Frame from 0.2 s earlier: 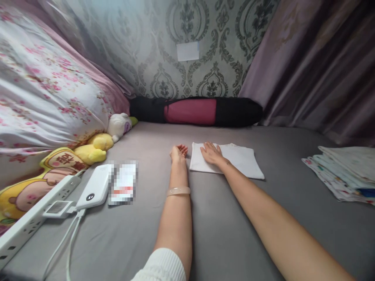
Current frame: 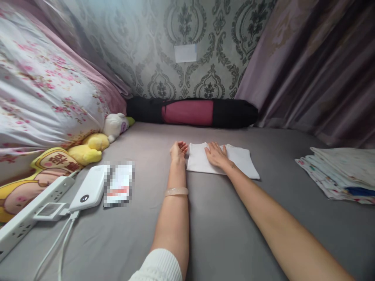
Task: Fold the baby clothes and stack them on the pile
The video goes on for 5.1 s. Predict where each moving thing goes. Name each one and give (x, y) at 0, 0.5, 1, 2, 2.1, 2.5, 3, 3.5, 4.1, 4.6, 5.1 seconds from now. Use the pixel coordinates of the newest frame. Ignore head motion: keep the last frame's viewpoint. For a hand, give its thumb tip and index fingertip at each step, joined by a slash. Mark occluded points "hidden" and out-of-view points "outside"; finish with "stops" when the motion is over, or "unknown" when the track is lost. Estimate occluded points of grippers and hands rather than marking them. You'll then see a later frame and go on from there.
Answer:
white baby shirt: (222, 160) (222, 160) (222, 160) (222, 160) (222, 160) (222, 160) (222, 160) (222, 160) (221, 161) (228, 156) (233, 154)
left hand: (179, 143)/(182, 143) (203, 147)/(206, 145) (207, 153)/(207, 151) (209, 153)/(207, 153) (210, 154)/(207, 153) (209, 154)/(207, 152) (207, 153)/(202, 149) (204, 148)/(201, 149) (198, 148)/(199, 145) (199, 139)/(199, 139) (195, 145)/(201, 145)
right hand: (206, 148)/(208, 144) (211, 148)/(211, 144) (215, 152)/(216, 147) (220, 156)/(221, 149) (221, 158)/(222, 150) (227, 155)/(228, 149) (231, 155)/(236, 150) (237, 149)/(235, 150) (240, 149)/(235, 148) (251, 142)/(246, 141) (264, 155)/(254, 152)

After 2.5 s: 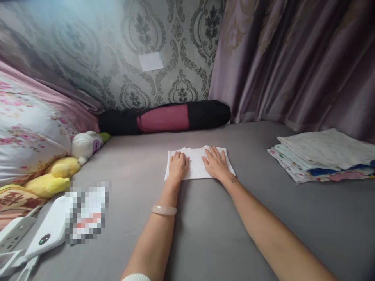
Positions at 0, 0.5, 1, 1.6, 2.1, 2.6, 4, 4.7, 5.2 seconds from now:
white baby shirt: (199, 163) (199, 163) (199, 163) (199, 163) (201, 159) (202, 158) (200, 173) stops
left hand: (187, 158)/(186, 156) (186, 158)/(181, 154) (182, 153)/(180, 155) (177, 154)/(179, 150) (173, 146)/(175, 145) (166, 154)/(174, 152) (197, 170)/(194, 161) (199, 166)/(197, 158) (195, 167)/(189, 159)
right hand: (204, 157)/(206, 150) (208, 156)/(214, 150) (213, 149)/(213, 149) (217, 149)/(214, 148) (222, 141)/(218, 141) (233, 153)/(224, 151) (200, 170)/(197, 160) (203, 167)/(199, 159) (208, 165)/(206, 157)

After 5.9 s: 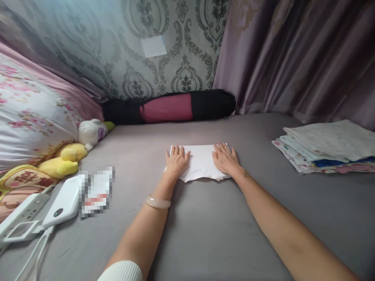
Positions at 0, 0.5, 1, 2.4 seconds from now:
right hand: (215, 153)/(215, 146) (221, 151)/(222, 144) (219, 152)/(220, 144) (193, 157)/(197, 149)

